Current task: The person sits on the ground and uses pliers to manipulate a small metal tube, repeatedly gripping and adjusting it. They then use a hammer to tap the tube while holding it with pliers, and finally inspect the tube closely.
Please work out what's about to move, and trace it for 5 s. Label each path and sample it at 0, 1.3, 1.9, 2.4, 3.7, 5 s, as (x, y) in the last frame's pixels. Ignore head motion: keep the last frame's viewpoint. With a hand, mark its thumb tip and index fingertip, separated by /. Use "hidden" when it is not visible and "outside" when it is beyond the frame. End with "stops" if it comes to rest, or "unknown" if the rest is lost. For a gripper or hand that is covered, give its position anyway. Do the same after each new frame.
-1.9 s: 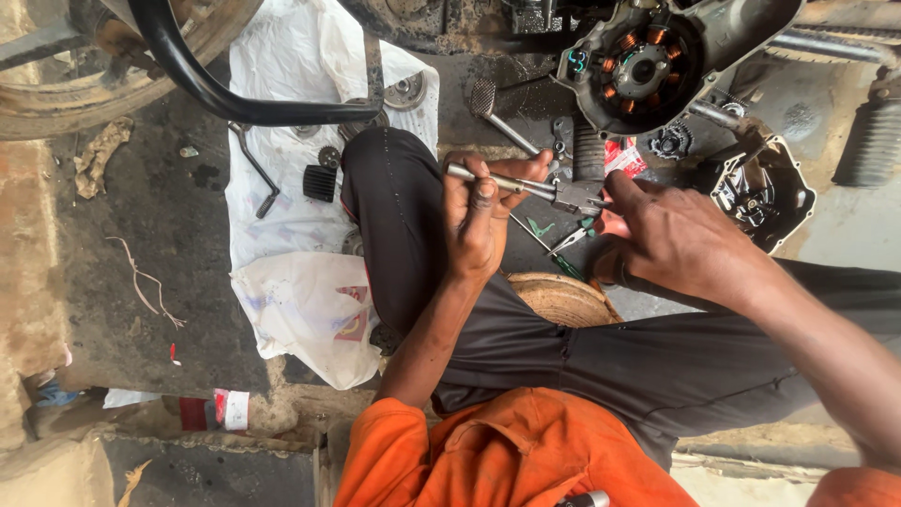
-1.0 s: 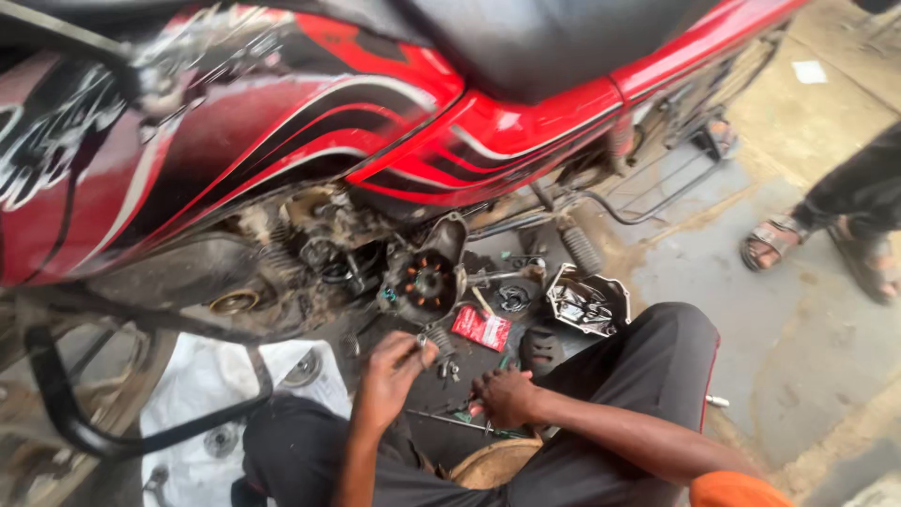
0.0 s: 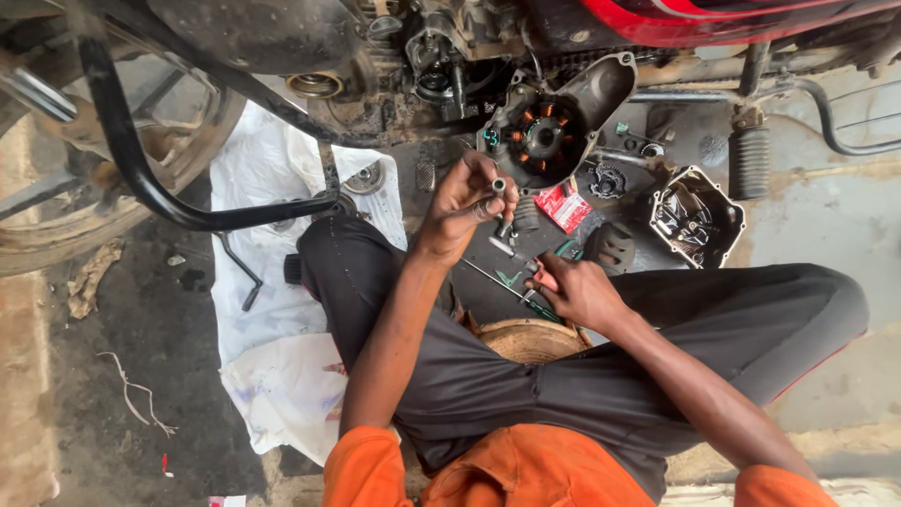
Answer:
small metal tube: (497, 187) (491, 208) (485, 196) (449, 182) (525, 262) (669, 314)
red-handled pliers: (536, 273) (526, 276) (527, 261) (528, 248) (537, 251) (537, 251)
left hand: (499, 205)/(490, 180) (512, 213)/(492, 201) (486, 198)/(471, 184) (455, 188)/(459, 181) (540, 265)/(536, 249) (513, 345)/(507, 343)
right hand: (536, 285)/(542, 265) (513, 284)/(526, 257) (511, 259)/(513, 238) (515, 268)/(508, 246) (541, 283)/(535, 269) (670, 310)/(677, 308)

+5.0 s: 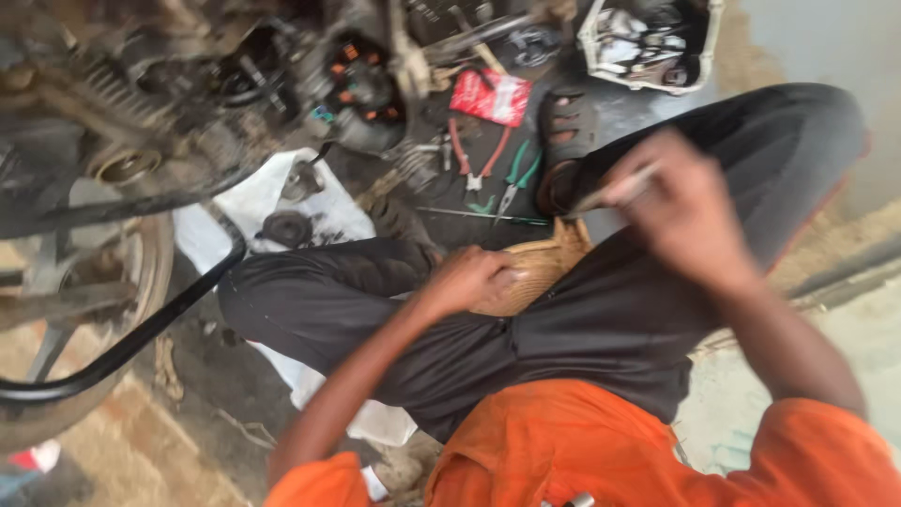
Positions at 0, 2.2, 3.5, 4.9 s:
steel ball-peen hammer: (431, 148) (445, 196) (427, 200) (422, 214)
left hand: (503, 272)/(498, 271) (445, 212)/(431, 185) (439, 200)/(434, 208) (435, 205)/(426, 211)
right hand: (616, 183)/(624, 177) (588, 86)/(580, 98) (538, 159)/(542, 144) (504, 153)/(510, 138)

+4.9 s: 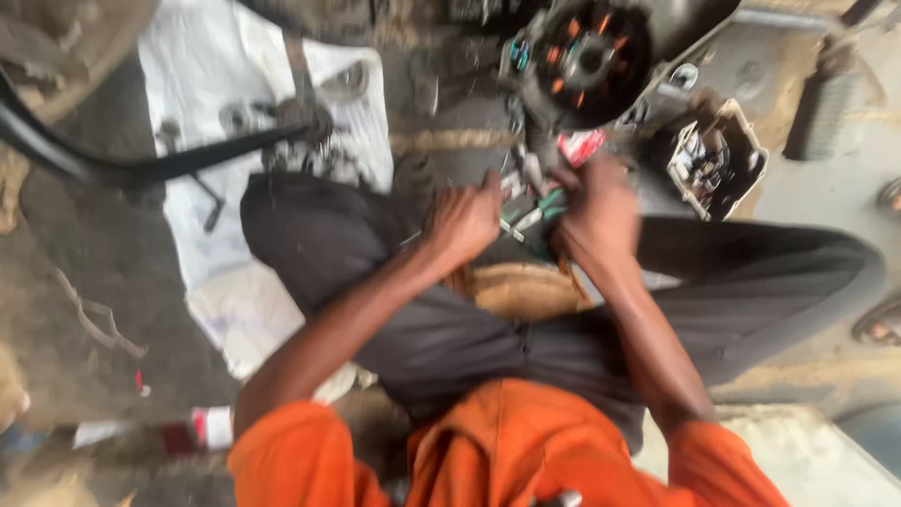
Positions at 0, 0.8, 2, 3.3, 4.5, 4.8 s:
small metal tube: hidden (618, 196) (684, 230) hidden (627, 176) (623, 176)
steel ball-peen hammer: (500, 190) (510, 174) (529, 187) (527, 171) (534, 170) (534, 170)
left hand: (505, 188)/(490, 188) (504, 181)/(494, 184) (525, 182)/(526, 172) (522, 178)/(510, 168) (532, 178)/(520, 165) (536, 176)/(523, 151)
right hand: (576, 179)/(584, 170) (643, 170)/(627, 188) (627, 202)/(639, 191) (604, 171)/(609, 178) (645, 179)/(643, 167) (653, 171)/(646, 168)

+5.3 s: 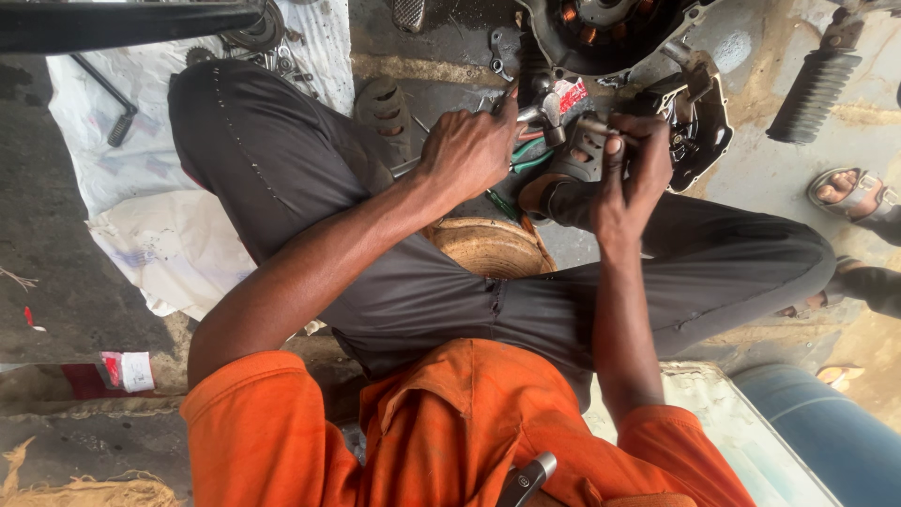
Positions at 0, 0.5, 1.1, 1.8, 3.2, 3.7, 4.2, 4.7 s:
small metal tube: (602, 130) (626, 143) (618, 141) (609, 140) (632, 158) (612, 152) (599, 155) (604, 155)
steel ball-peen hammer: (515, 120) (515, 119) (515, 119) (518, 120) (510, 122) (511, 121) (509, 120) (494, 152)
left hand: (508, 131)/(506, 89) (501, 132)/(502, 80) (494, 128)/(493, 106) (501, 128)/(489, 123) (496, 130)/(494, 95) (504, 126)/(490, 113) (504, 129)/(489, 119) (508, 128)/(495, 115)
right hand: (619, 132)/(621, 130) (623, 148)/(629, 136) (585, 160)/(591, 142) (638, 139)/(626, 137) (552, 157)/(577, 119) (620, 171)/(628, 164) (596, 174)/(614, 160) (584, 155)/(594, 154)

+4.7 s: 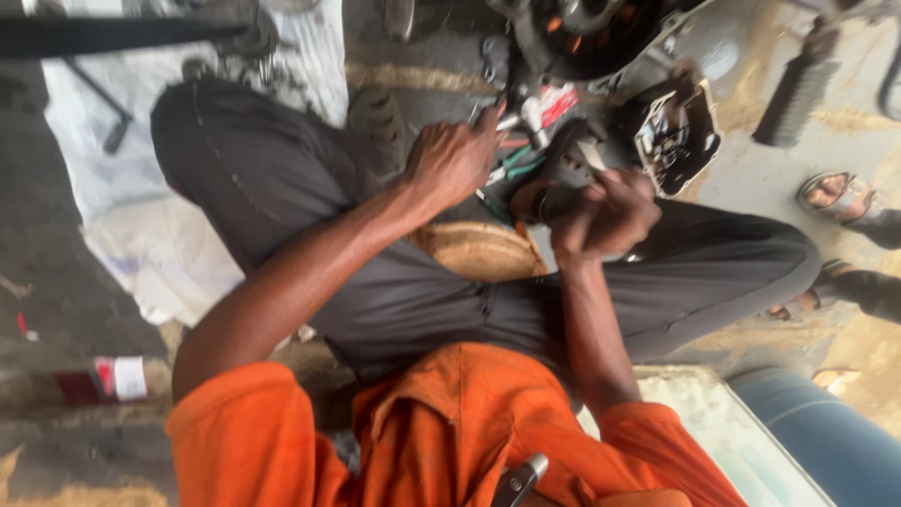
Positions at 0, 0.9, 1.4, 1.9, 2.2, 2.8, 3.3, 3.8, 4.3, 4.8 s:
small metal tube: (594, 159) (653, 178) (573, 177) (572, 178) (575, 195) (560, 248) (563, 233) (564, 204) (629, 220) hidden
steel ball-peen hammer: (483, 156) (464, 199) (465, 143) (465, 133) stops
left hand: (499, 133)/(486, 120) (479, 210)/(473, 197) (483, 159)/(474, 157) (483, 195)/(487, 190) (510, 195)/(512, 188) (575, 255)/(597, 234) (569, 280)/(575, 245) (534, 245)/(526, 193) (520, 192)/(519, 183) (515, 143)/(516, 156)
right hand: (574, 159)/(585, 158) (660, 181)/(669, 183) (578, 176)/(578, 171) (600, 174)/(586, 172) (593, 180)/(582, 186) (572, 216)/(560, 209) (595, 218)/(572, 219) (588, 211)/(583, 204) (612, 233)/(654, 220) outside

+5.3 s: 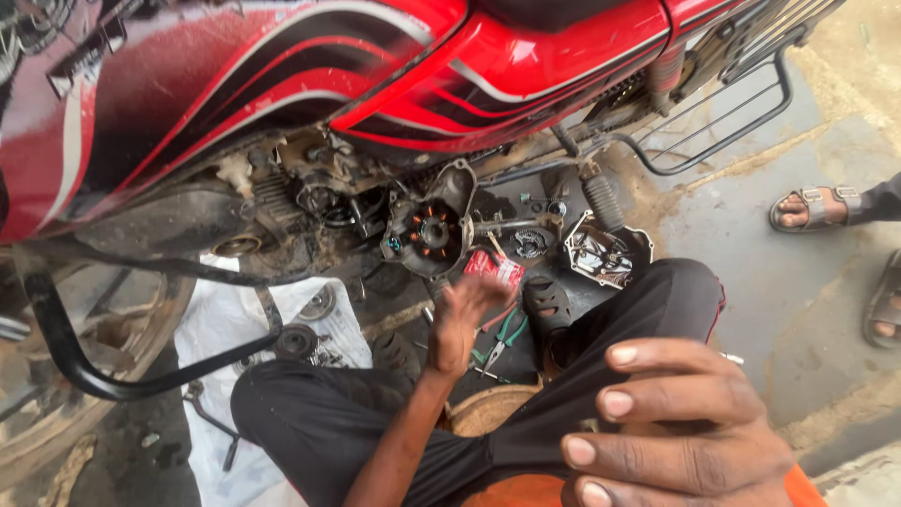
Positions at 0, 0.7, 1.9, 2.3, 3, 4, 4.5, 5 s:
small metal tube: hidden (604, 425) (590, 451) (592, 424) (600, 441) (591, 453) (590, 445) (594, 438)
left hand: (442, 291)/(499, 287) (472, 342)/(633, 310) (466, 358)/(568, 320) (469, 366)/(576, 330) (476, 393)/(587, 379) (464, 403)/(578, 392) (458, 397)/(560, 377) (455, 398)/(556, 378)
right hand: (584, 494)/(584, 474) (617, 434)/(620, 454) (561, 476)/(593, 461) (556, 467)/(592, 470) (599, 467)/(626, 493) (605, 475)/(620, 488) (585, 466)/(599, 493) (548, 465)/(583, 488)

